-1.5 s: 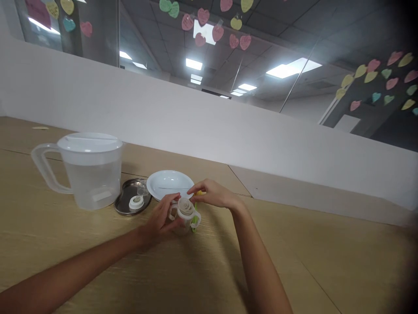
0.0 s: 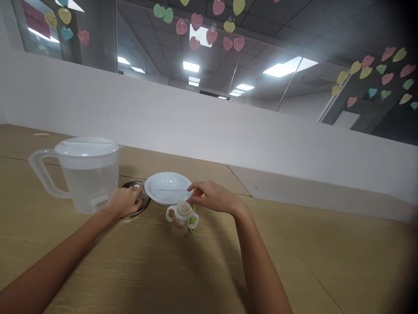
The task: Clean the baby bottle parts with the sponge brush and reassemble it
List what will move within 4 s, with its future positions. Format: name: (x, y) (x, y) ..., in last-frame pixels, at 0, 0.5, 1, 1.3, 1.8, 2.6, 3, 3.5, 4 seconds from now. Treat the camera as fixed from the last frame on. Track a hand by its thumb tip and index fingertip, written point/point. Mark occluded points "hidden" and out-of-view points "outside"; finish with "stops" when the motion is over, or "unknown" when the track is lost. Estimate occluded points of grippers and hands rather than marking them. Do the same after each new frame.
white bottle collar ring: (145, 193) (151, 187) (168, 201) (168, 204) (172, 201) (182, 205) (181, 208) (180, 210) (177, 209)
left hand: (141, 197)/(140, 192) (143, 192)/(146, 186) (153, 205)/(160, 200) (153, 205)/(161, 202) (157, 206)/(163, 196) (175, 222)/(173, 199) (176, 223)/(173, 200) (176, 225)/(175, 205) (175, 223)/(176, 202)
right hand: (189, 199)/(188, 194) (177, 199)/(177, 186) (164, 212)/(158, 194) (165, 214)/(160, 201) (173, 208)/(171, 198) (184, 214)/(180, 201) (186, 203)/(180, 200) (175, 197)/(181, 199) (180, 195)/(185, 197)

